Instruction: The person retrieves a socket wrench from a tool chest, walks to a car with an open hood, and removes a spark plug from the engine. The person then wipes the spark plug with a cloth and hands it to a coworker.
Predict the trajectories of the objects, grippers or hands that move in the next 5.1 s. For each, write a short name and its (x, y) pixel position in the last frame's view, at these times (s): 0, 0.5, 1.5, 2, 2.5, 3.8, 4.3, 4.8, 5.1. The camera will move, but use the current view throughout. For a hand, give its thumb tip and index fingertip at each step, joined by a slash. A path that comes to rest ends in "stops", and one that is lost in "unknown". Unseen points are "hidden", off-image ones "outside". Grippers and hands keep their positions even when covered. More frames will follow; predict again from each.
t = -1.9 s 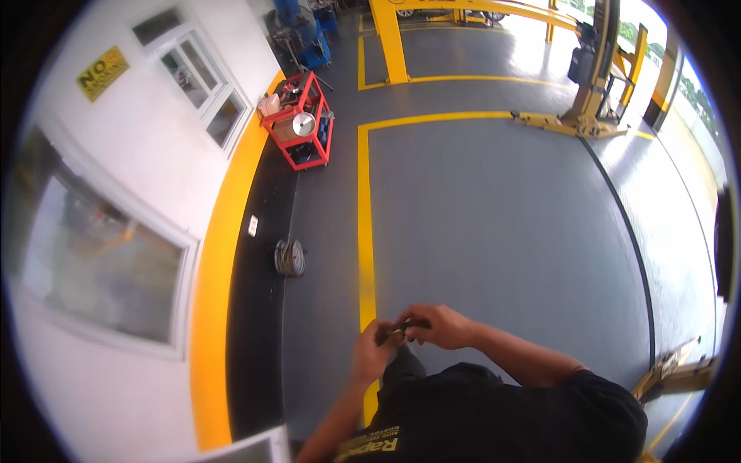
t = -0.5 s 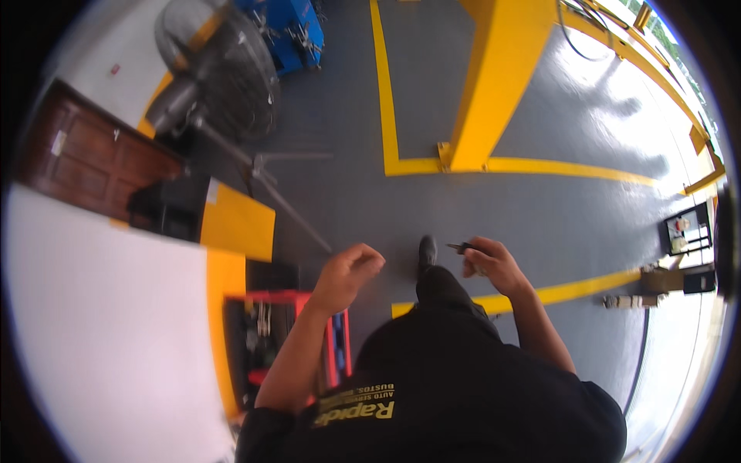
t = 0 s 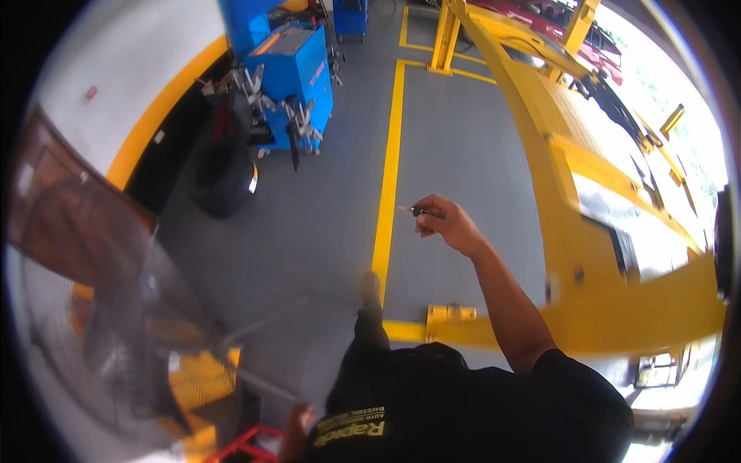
keys with yellow tag: (418, 211) (460, 97) (421, 12) outside outside outside stops
left hand: (316, 401)/(318, 405) (324, 123)/(323, 127) (361, 18)/(360, 21) (370, 37)/(371, 39) outside outside outside outside outside
right hand: (423, 213)/(419, 209) (459, 99)/(458, 102) (422, 13)/(421, 15) outside outside outside stops

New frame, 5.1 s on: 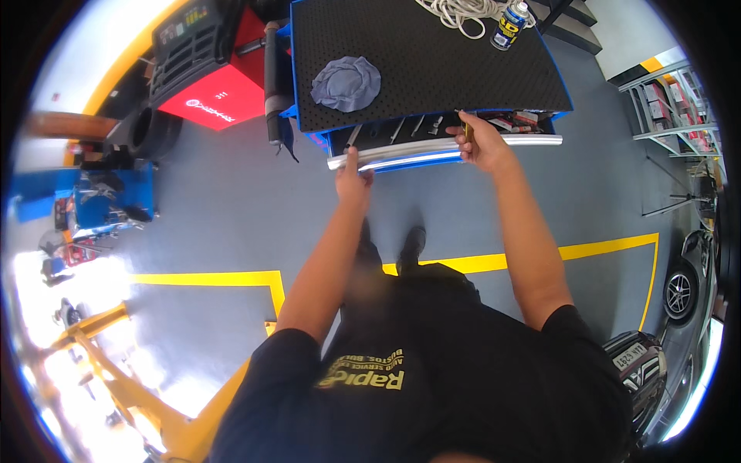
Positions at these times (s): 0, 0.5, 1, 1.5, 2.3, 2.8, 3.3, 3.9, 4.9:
keys with yellow tag: (465, 127) (463, 110) (450, 96) stops
blue tool chest top drawer: (442, 135) (448, 166) stops
red and white packets: (519, 120) (519, 120) (519, 120) (519, 120) (519, 120) (527, 176) (537, 183) (529, 187) (523, 191)
left hand: (350, 148)/(355, 157) (348, 225)/(357, 233) (351, 241)/(342, 253) (365, 160)/(355, 163) (405, 180)/(400, 180) (477, 207)/(477, 201) (488, 210)/(490, 210) (481, 207)/(478, 207) (491, 214)/(485, 210)
right hand: (461, 114)/(451, 130) (458, 113)/(456, 132) (453, 117)/(452, 122) (464, 127)/(464, 130) (533, 201)/(537, 198) (512, 187)/(522, 172) (532, 195)/(535, 195) (522, 205)/(519, 201) (533, 198)/(531, 196)

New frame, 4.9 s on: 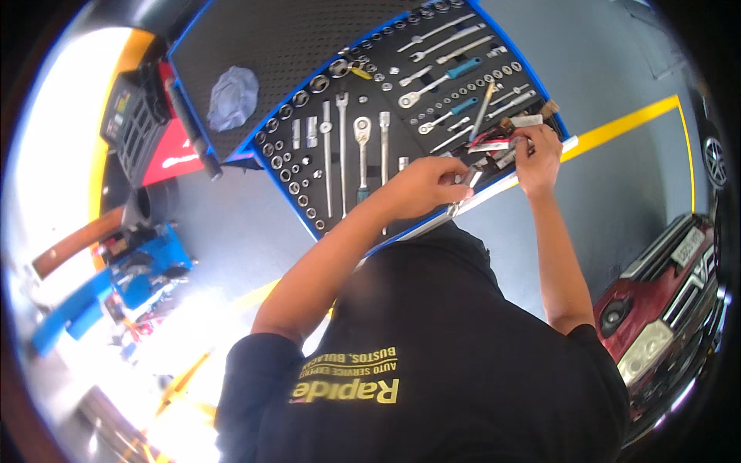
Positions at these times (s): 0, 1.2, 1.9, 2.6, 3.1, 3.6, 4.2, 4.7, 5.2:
keys with yellow tag: (359, 71) (430, 164) (461, 225) (442, 226) (413, 218) (414, 203) (433, 209) (425, 204) (468, 166)
blue tool chest top drawer: (405, 122) (426, 150) (433, 160) (411, 161) stops
long steel spark plug socket: (469, 185) (366, 247) (357, 231) (353, 298) (276, 355) (250, 332) (252, 332) (236, 313) (252, 324)
red and white packets: (500, 144) (523, 152) hidden hidden hidden hidden hidden hidden hidden
left hand: (464, 192)/(459, 183) (377, 247)/(371, 247) (370, 234)/(364, 229) (360, 302)/(360, 297) (280, 352)/(284, 351) (255, 334)/(258, 332) (258, 332)/(261, 333) (245, 315)/(248, 314) (256, 326)/(260, 325)
right hand: (522, 137)/(519, 135) (425, 148)/(429, 167) (457, 198)/(458, 212) (445, 191)/(446, 205) (418, 189)/(429, 189) (440, 167)/(432, 179) (449, 185)/(462, 178) (458, 179)/(449, 181) (474, 151)/(490, 144)

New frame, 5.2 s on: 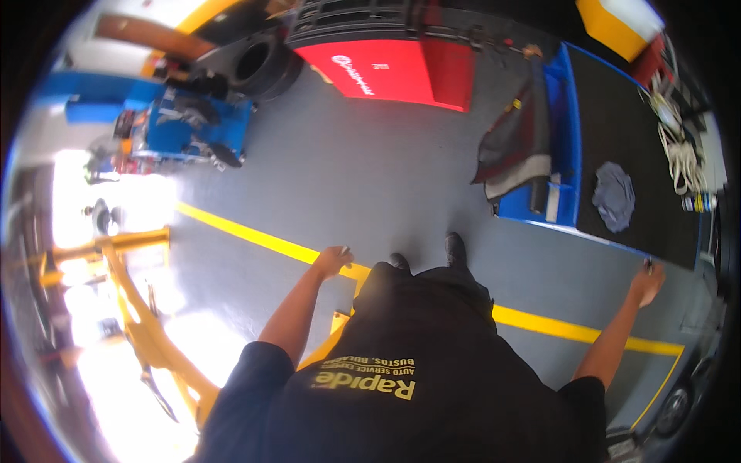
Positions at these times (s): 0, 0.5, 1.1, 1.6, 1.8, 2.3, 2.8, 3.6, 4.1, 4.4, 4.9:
keys with yellow tag: (648, 266) (493, 244) (231, 169) (141, 207) (142, 201) (140, 185) (143, 177) (119, 178) stops
long steel spark plug socket: (345, 251) (301, 294) (230, 308) (201, 283) (193, 276) (152, 242) hidden hidden (115, 220) (111, 213) (102, 201)
left hand: (353, 257)/(350, 259) (307, 293)/(311, 299) (235, 307)/(236, 304) (212, 283)/(215, 283) (194, 273)/(196, 271) (152, 241)/(153, 241) (145, 227)/(146, 230) (132, 223)/(134, 225) (115, 219)/(117, 219) (111, 213)/(112, 212) (101, 202)/(102, 200)
right hand: (649, 261)/(654, 264) (486, 249)/(487, 247) (228, 171)/(232, 169) (142, 210)/(143, 209) (142, 203)/(143, 202) (138, 186)/(140, 185) (143, 179)/(143, 179) (119, 179)/(120, 179) (129, 190)/(129, 191) (118, 179)/(119, 179) (115, 179)/(116, 179)

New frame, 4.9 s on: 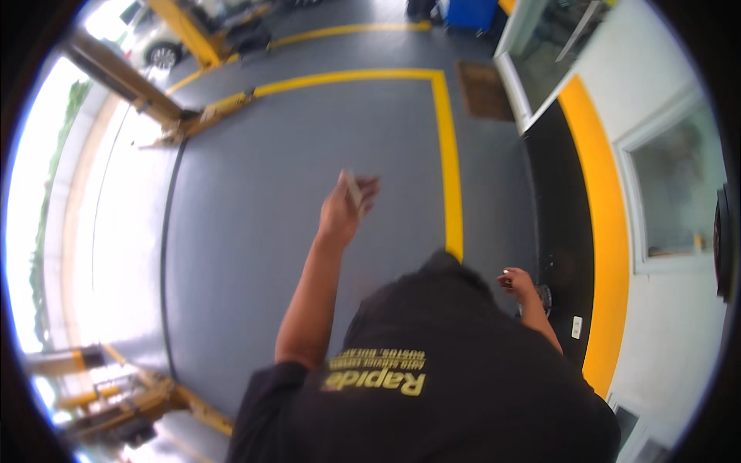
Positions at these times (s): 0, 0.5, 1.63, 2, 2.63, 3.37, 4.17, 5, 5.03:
keys with yellow tag: (506, 279) (499, 131) outside hidden hidden hidden hidden hidden hidden
long steel spark plug socket: (353, 192) (364, 15) outside outside outside outside outside outside outside
left hand: (343, 174)/(366, 182) (356, 6)/(371, 9) outside outside outside outside outside outside outside
right hand: (505, 274)/(502, 273) (497, 125)/(497, 127) outside outside outside outside outside outside outside

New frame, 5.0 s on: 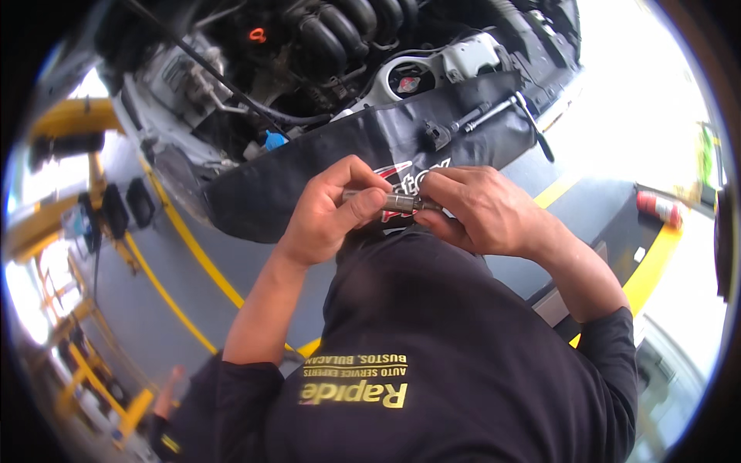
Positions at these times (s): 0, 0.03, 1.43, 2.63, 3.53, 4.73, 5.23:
long steel spark plug socket: (391, 203) (399, 197) (523, 153) (498, 128) (444, 121) outside outside
ratchet wrench with extension bar: (519, 104) (519, 104) (600, 134) (608, 166) (594, 98) outside outside
left hand: (382, 195)/(381, 194) (392, 191)/(389, 190) (536, 165)/(518, 152) (502, 127)/(492, 120) (468, 129)/(439, 129) (318, 181)/(340, 177) (239, 1)/outside
right hand: (423, 220)/(439, 201) (434, 214)/(448, 196) (610, 152)/(592, 127) (614, 159)/(608, 159) (584, 97)/(573, 91) unknown

